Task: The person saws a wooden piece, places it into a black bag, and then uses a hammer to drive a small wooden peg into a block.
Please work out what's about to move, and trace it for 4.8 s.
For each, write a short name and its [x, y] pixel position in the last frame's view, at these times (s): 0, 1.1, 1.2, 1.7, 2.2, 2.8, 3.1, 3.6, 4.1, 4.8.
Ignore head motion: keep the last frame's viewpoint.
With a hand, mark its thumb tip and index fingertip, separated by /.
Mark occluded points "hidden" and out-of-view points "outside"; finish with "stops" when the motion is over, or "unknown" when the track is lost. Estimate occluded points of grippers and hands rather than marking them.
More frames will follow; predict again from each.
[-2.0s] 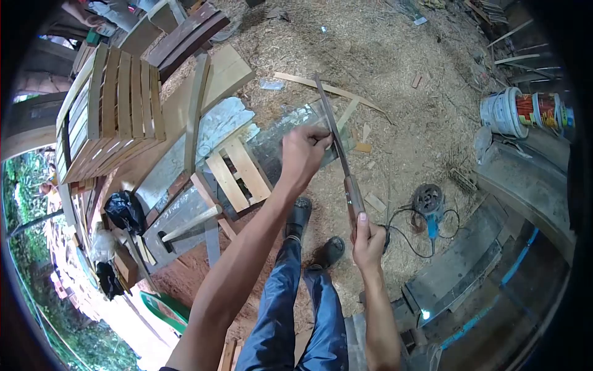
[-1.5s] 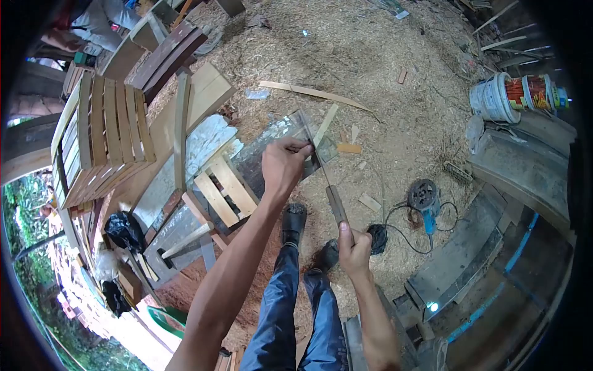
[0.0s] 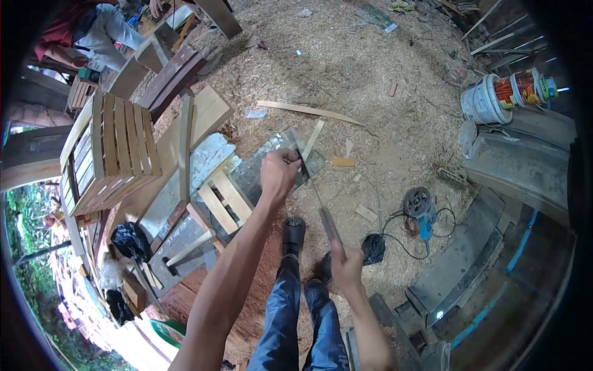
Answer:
hand saw with wooden handle: [320, 202] [321, 200] [325, 208] [307, 169] [306, 170] [319, 201] [314, 189] [321, 203] [320, 194] [327, 204]
left hand: [298, 162]/[293, 162] [298, 161]/[293, 160] [300, 160]/[293, 160] [278, 142]/[274, 140] [279, 138]/[273, 134] [278, 137]/[272, 132] [280, 141]/[274, 133] [279, 137]/[273, 133] [279, 138]/[274, 132] [306, 168]/[300, 164]
right hand: [331, 241]/[333, 255] [339, 240]/[337, 260] [344, 247]/[340, 269] [328, 207]/[330, 229] [323, 214]/[324, 230] [334, 241]/[329, 249] [328, 235]/[328, 244] [339, 250]/[335, 263] [341, 239]/[340, 253] [347, 247]/[346, 262]

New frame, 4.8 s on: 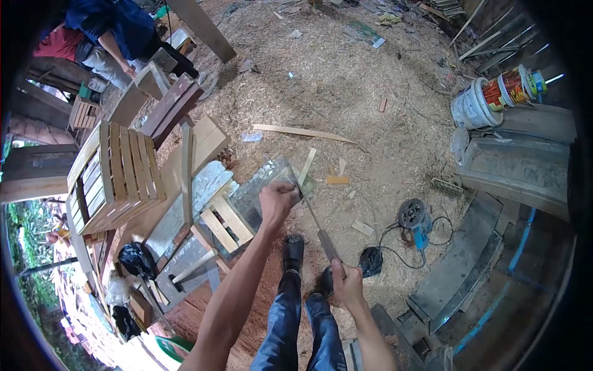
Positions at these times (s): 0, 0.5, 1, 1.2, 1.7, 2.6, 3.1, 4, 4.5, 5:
hand saw with wooden handle: [316, 223] [316, 224] [316, 225] [303, 192] [301, 190] [312, 216] [304, 201] [309, 209] [308, 208] [310, 214]
right hand: [335, 261]/[336, 275] [334, 262]/[334, 275] [330, 260]/[331, 275] [318, 229]/[318, 244] [318, 222]/[319, 239] [324, 251]/[325, 264] [314, 238]/[313, 251] [321, 250]/[319, 260] [320, 247]/[318, 261] [320, 255]/[320, 267]

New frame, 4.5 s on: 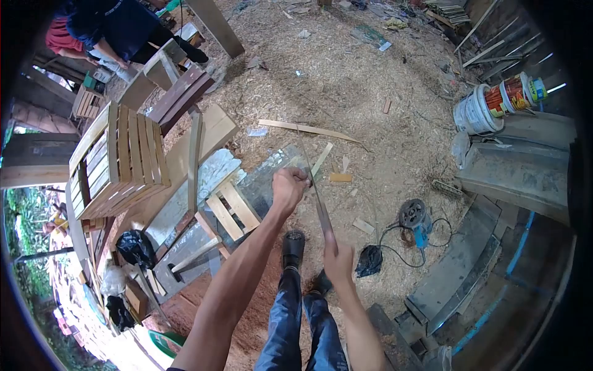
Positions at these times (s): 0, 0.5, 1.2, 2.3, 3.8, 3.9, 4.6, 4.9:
hand saw with wooden handle: [317, 196] [318, 201] [318, 204] [314, 189] [323, 217] [323, 217] [321, 208] [315, 187]
right hand: [328, 234]/[325, 250] [328, 242]/[326, 256] [325, 244]/[321, 260] [326, 224]/[324, 240] [332, 253]/[331, 269] [332, 252]/[331, 269] [330, 245]/[326, 261] [326, 223]/[326, 241]

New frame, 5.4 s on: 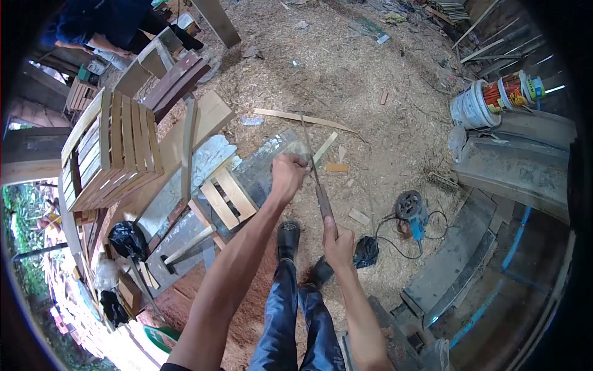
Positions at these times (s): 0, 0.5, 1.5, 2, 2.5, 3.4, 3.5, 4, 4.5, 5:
hand saw with wooden handle: [317, 182] [320, 191] [317, 178] [316, 179] [321, 201] [324, 211] [322, 202] [317, 181] stops
right hand: [328, 219]/[326, 237] [329, 228]/[326, 244] [326, 215]/[325, 235] [323, 220]/[318, 238] [330, 240]/[325, 249] [331, 251]/[328, 266] [330, 239]/[326, 256] [327, 218]/[323, 236] [331, 225]/[326, 241] [326, 219]/[320, 240]

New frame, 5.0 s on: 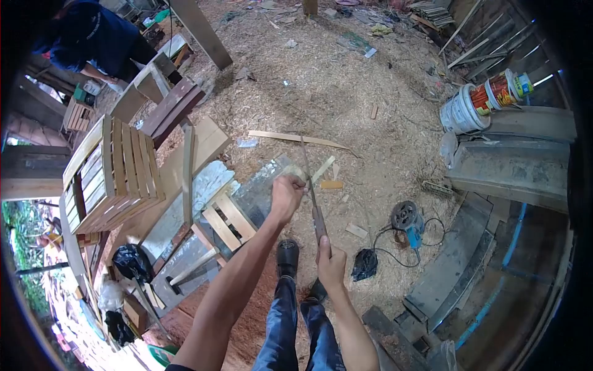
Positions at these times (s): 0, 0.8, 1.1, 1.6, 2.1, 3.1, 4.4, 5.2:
hand saw with wooden handle: [313, 201] [319, 221] [315, 206] [316, 221] [314, 206] [332, 216] [86, 39] [236, 129]
thin pale wooden strip: [320, 172] [319, 167] [319, 168] [319, 169] [319, 168] [299, 191] [98, 133] [258, 176]
left hand: [305, 188]/[302, 186] [303, 187]/[302, 183] [304, 188]/[301, 184] [305, 188]/[301, 184] [303, 187]/[302, 183] [303, 194]/[300, 187] [73, 149]/[108, 111] [262, 178]/[254, 170]
right hand: [322, 238]/[318, 256] [328, 258]/[324, 276] [322, 240]/[318, 258] [325, 253]/[319, 270] [321, 238]/[317, 258] [316, 231]/[323, 245] [83, 166]/[115, 151] [265, 173]/[265, 166]

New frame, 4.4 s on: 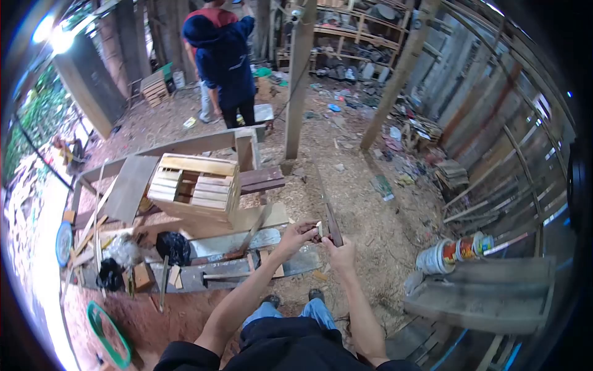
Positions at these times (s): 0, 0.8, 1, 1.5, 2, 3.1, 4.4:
hand saw with wooden handle: [330, 211] [311, 221] [305, 230] [303, 230] [312, 240] [168, 318] [134, 246]
thin pale wooden strip: [320, 229] [307, 250] [303, 256] [303, 255] [311, 254] hidden hidden
left hand: [316, 229]/[317, 222] [309, 251]/[306, 246] [304, 257]/[300, 253] [302, 257]/[298, 254] [318, 252]/[314, 252] [191, 325]/[188, 319] [151, 277]/[148, 276]
right hand: [325, 238]/[327, 238] [314, 250]/[314, 248] [309, 257]/[310, 255] [309, 255]/[311, 255] [333, 268]/[332, 266] [210, 324]/[210, 319] [160, 250]/[158, 245]

